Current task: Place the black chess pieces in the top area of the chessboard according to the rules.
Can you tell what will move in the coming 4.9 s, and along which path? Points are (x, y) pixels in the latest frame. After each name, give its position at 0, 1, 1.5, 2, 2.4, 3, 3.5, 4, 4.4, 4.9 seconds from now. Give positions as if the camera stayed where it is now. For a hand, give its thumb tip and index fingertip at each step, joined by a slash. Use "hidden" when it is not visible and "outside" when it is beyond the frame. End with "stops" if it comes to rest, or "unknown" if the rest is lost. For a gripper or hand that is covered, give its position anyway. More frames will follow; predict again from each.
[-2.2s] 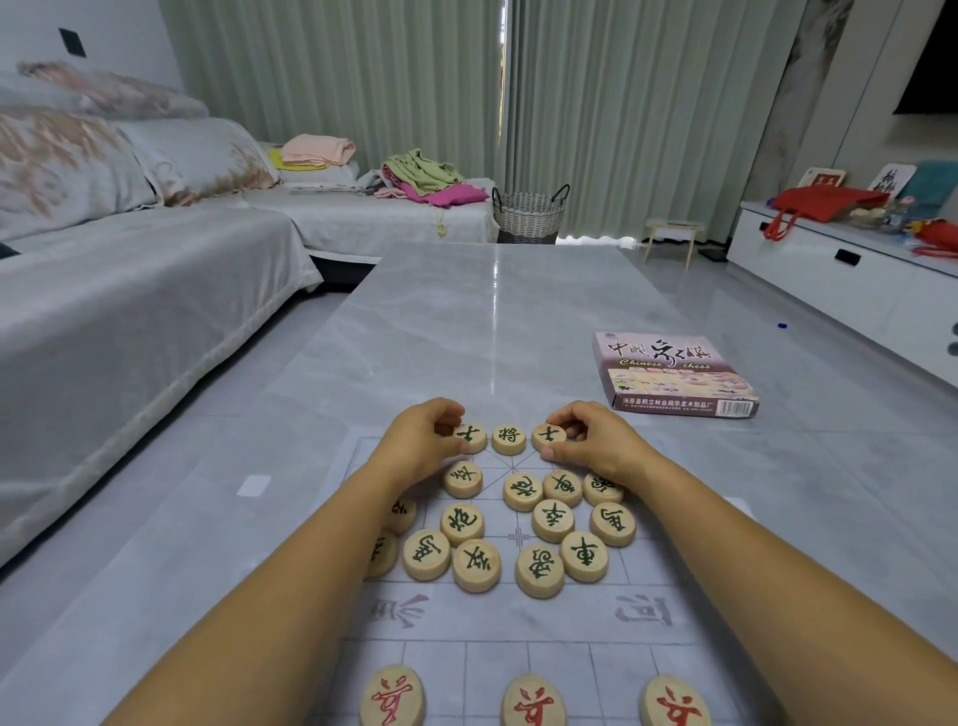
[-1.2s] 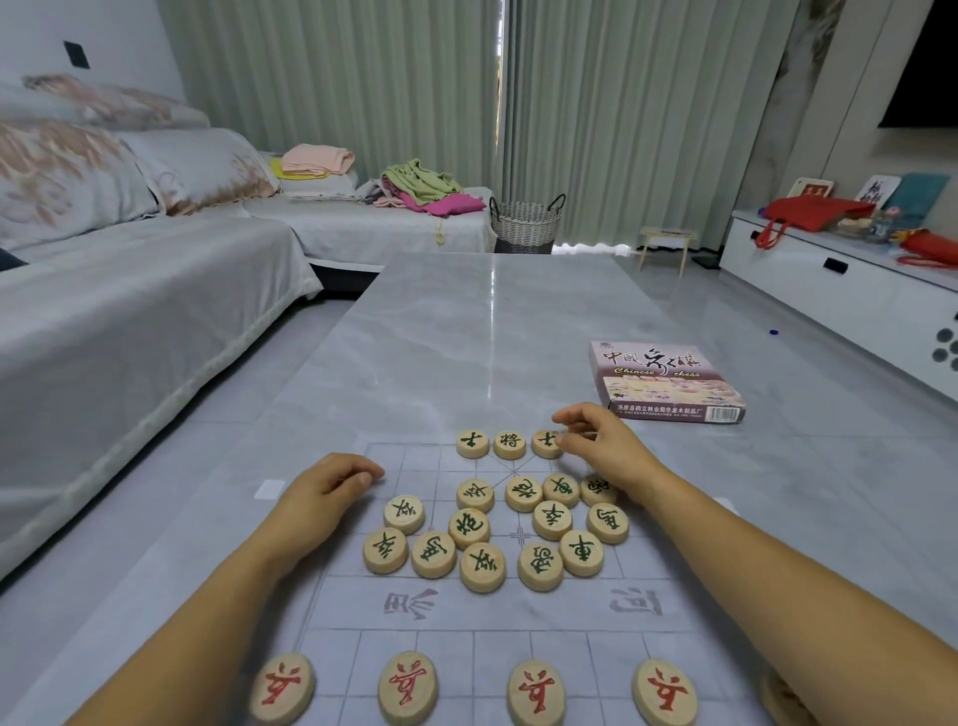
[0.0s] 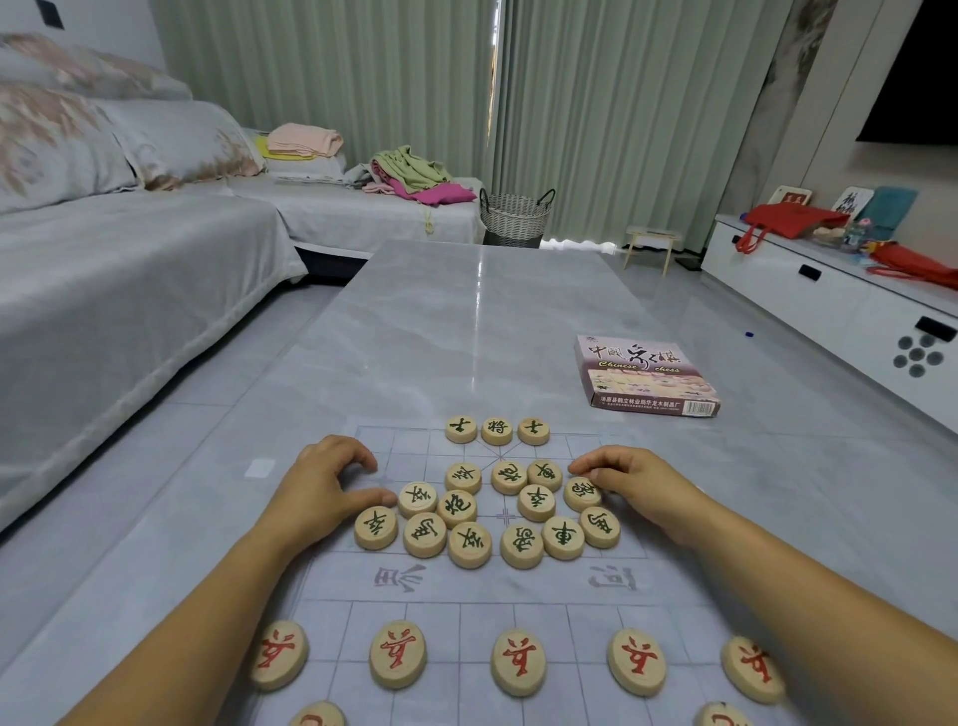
black elephant chess piece: (522, 543) (522, 543) (570, 436) stops
left hand: (394, 498)/(378, 470) (388, 483)/(374, 466) (386, 480)/(374, 466) (385, 480)/(373, 467) (385, 478)/(374, 466) (377, 477)/(376, 471) (455, 561)/(446, 503) (453, 520)/(449, 498) (411, 459)/(416, 447) (417, 510)/(426, 488)
right hand: (588, 472)/(569, 470) (542, 520)/(531, 488) (546, 445)/(556, 426) (565, 439)/(573, 417) (562, 434)/(570, 411) (564, 433)/(572, 410) stops

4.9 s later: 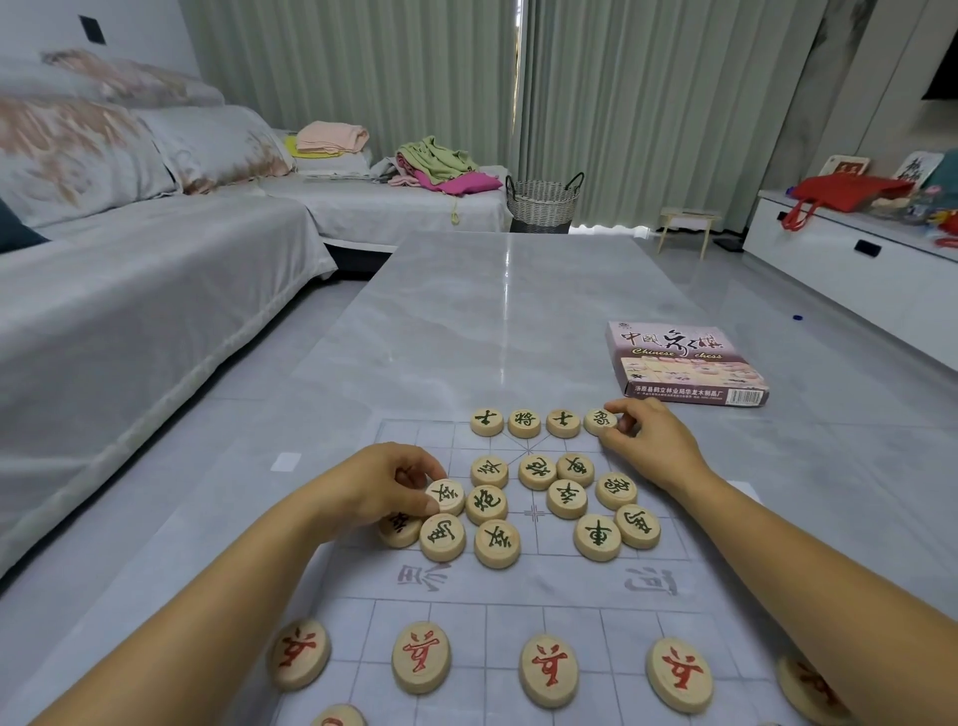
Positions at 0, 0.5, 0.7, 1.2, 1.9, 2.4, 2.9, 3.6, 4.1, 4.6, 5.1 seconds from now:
black elephant chess piece: (617, 489) (617, 489) (617, 489) (539, 459) (445, 422) stops
black horse chess piece: (638, 525) (638, 525) (638, 525) (638, 525) (638, 525) (638, 525) (638, 525) (638, 525) (678, 508) (671, 480) (641, 426)
left hand: (441, 506)/(450, 483) (486, 468)/(487, 449) (547, 473)/(558, 455) (623, 477)/(639, 472) (454, 432)/(433, 402) (451, 422)/(437, 399) (446, 427)/(434, 398) (371, 470)/(397, 469) (374, 464)/(392, 467) stops
right hand: (603, 426)/(602, 402) (603, 426)/(604, 402) (607, 421)/(605, 400) (603, 426)/(605, 402) (594, 424)/(603, 400) (594, 426)/(602, 405) (593, 422)/(603, 402) (621, 481)/(606, 462) (640, 530)/(650, 482) (641, 492)/(659, 455) (620, 431)/(643, 412)

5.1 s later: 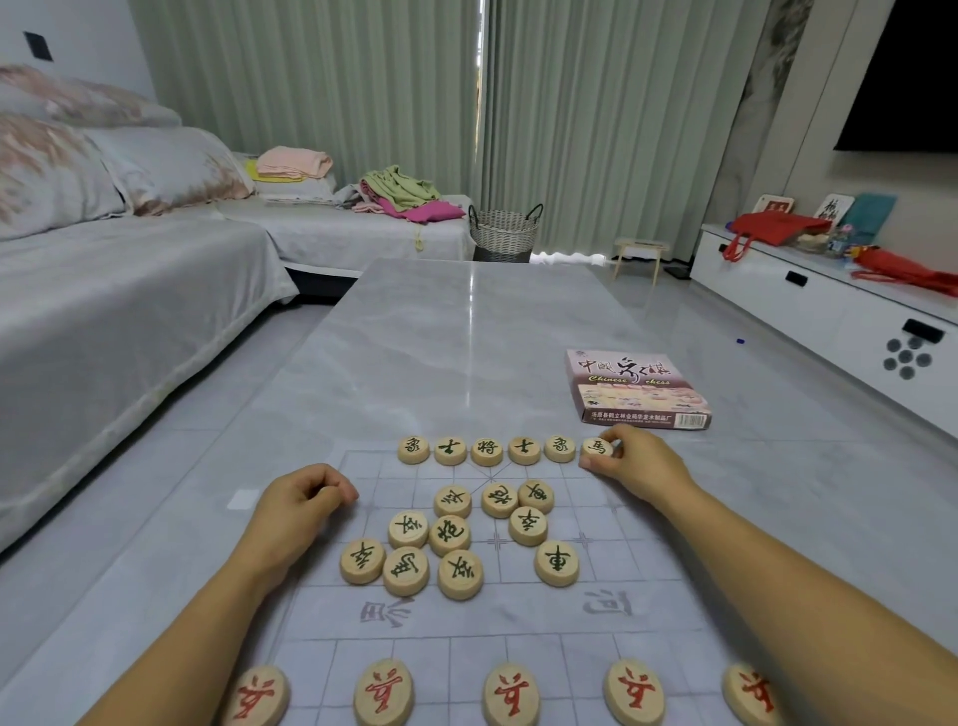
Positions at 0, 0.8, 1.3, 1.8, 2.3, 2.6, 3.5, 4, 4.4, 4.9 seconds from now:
black horse chess piece: (406, 569) (406, 569) (406, 569) (410, 575) (369, 473) (369, 472) (380, 448) stops
left hand: (331, 493)/(351, 499) (328, 494)/(351, 500) (367, 582)/(379, 526) (439, 595)/(415, 537) (368, 475)/(372, 451) (388, 486)/(348, 454) (381, 458)/(382, 427) (386, 455)/(374, 430) (384, 454)/(369, 424) (349, 485)/(357, 476)
right hand: (578, 456)/(599, 437) (589, 456)/(597, 420) (588, 457)/(595, 422) (585, 450)/(595, 424) (586, 447)/(594, 426) (586, 448)/(594, 426) (585, 448)/(594, 425) (585, 450)/(595, 430) (585, 450)/(594, 430) (582, 462)/(575, 426)

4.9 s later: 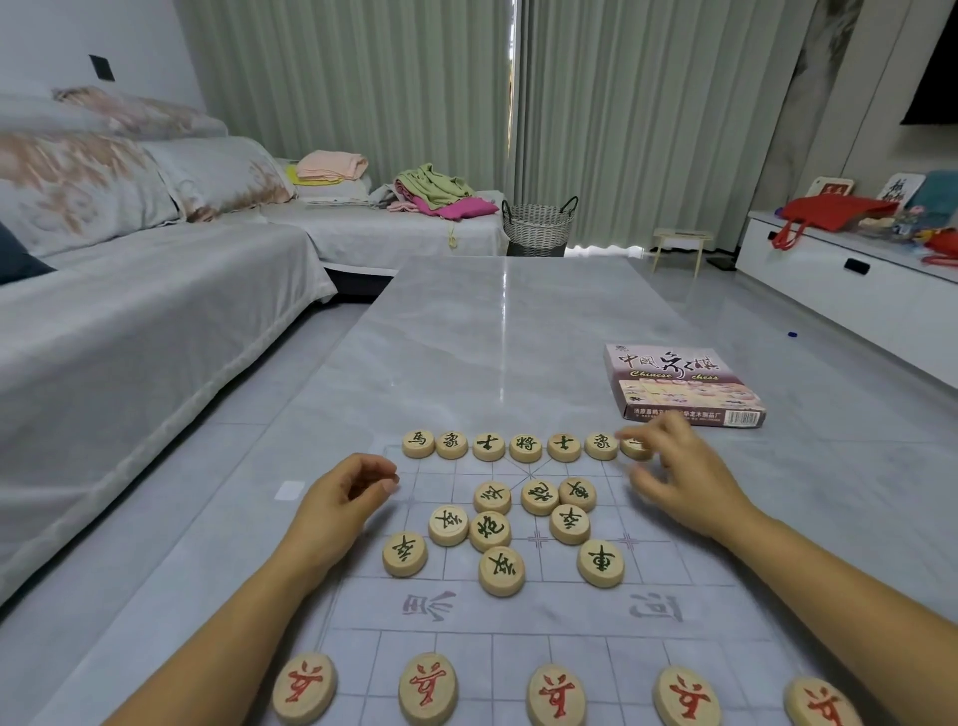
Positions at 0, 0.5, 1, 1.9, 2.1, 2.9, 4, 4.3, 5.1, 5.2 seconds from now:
black chariot chess piece: (578, 494) (578, 494) (649, 529) (678, 536) (687, 496) (679, 447) stops
black chariot chess piece: (600, 563) (600, 563) (600, 563) (604, 577) (556, 519) (363, 454) (382, 442) stops
left hand: (390, 478)/(397, 470) (387, 478)/(397, 481) (406, 478)/(410, 473) (645, 598)/(592, 543) (575, 525)/(565, 489) (377, 461)/(356, 442) (391, 442)/(365, 422) (391, 443)/(366, 421) (421, 509)/(421, 486) (468, 515)/(478, 482)
right hand: (625, 460)/(617, 423) (594, 512)/(561, 464) (645, 546)/(638, 492) (669, 560)/(660, 517) (675, 509)/(679, 486) (665, 452)/(675, 431) (666, 451)/(674, 432) (667, 451)/(673, 432) (563, 471)/(555, 447) (530, 496)/(528, 455)

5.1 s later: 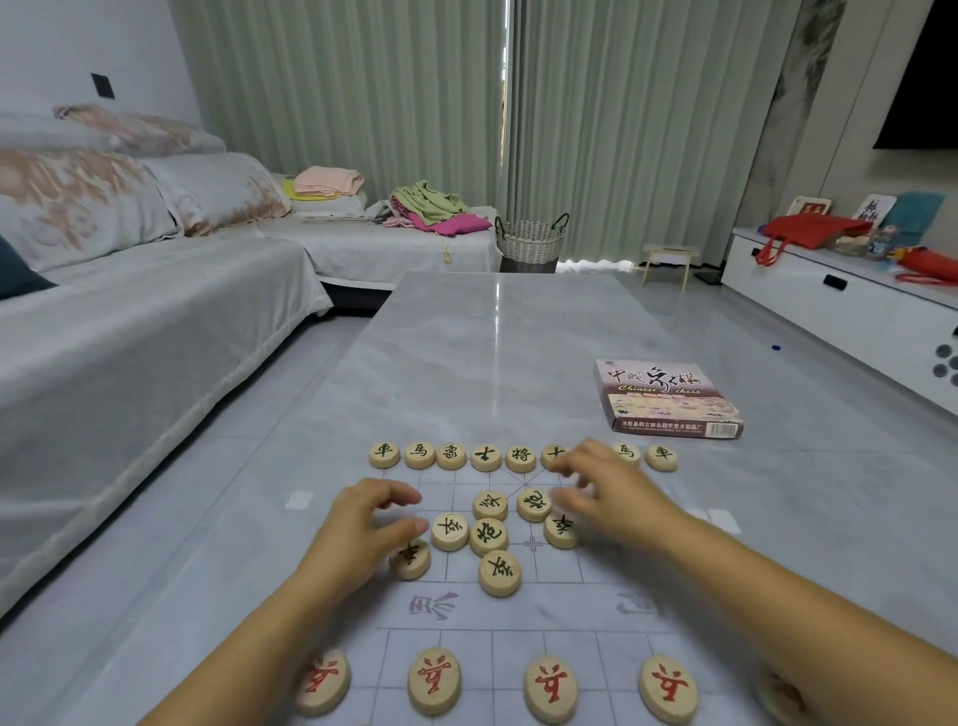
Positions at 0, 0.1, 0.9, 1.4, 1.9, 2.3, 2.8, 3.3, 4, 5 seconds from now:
black cannon chess piece: (534, 503) (534, 502) (668, 525) (648, 508) stops
black cannon chess piece: (488, 534) (488, 534) (394, 514) (393, 515) (399, 510) (411, 505) stops
black soldier chess piece: (410, 558) (410, 558) (410, 558) (410, 558) (410, 558) (410, 558) (410, 558) (410, 558) (410, 558) (365, 549)
left hand: (425, 516)/(425, 495) (468, 522)/(477, 491) (403, 521)/(394, 484) (399, 532)/(386, 490) (404, 519)/(399, 488) (420, 513)/(408, 483) (419, 512)/(415, 480) (419, 512)/(414, 480) (411, 516)/(401, 481) (380, 558)/(361, 533)
right hand: (556, 481)/(548, 458) (526, 504)/(523, 465) (649, 512)/(661, 489) (636, 512)/(642, 487) (639, 515)/(645, 490) (638, 515)/(644, 490) (637, 514)/(643, 487) (638, 515)/(643, 488) (639, 508)/(651, 476) (448, 529)/(427, 504)

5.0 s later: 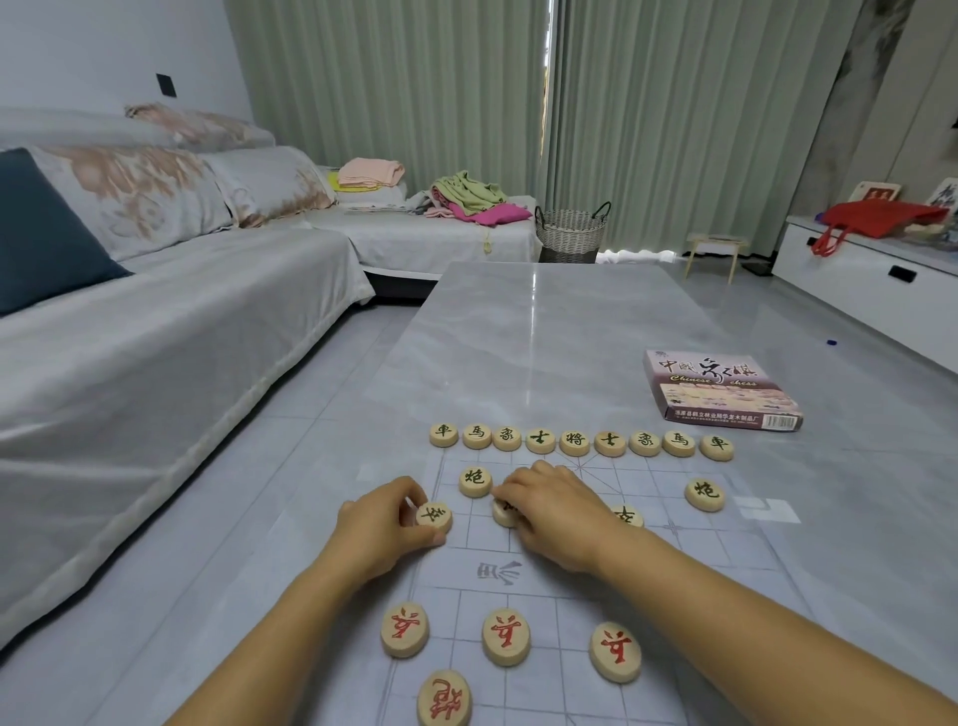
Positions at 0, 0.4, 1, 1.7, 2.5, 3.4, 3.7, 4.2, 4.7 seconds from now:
black soldier chess piece: (506, 512) (510, 530) (526, 514) (511, 513) stops
black soldier chess piece: (550, 484) (550, 484) hidden hidden hidden (598, 492) (625, 525) (597, 516) (592, 513)
left hand: (448, 527)/(429, 504) (444, 516)/(434, 490) (445, 523)/(438, 489) (437, 519)/(435, 489) (432, 512)/(434, 477) (437, 517)/(430, 486) stops
right hand: (511, 504)/(490, 481) (508, 532)/(491, 493) (501, 519)/(535, 498) (497, 518)/(510, 484) (501, 521)/(502, 482) (576, 500)/(609, 486) (594, 517)/(629, 505) (592, 528)/(586, 491) (586, 525)/(582, 490)

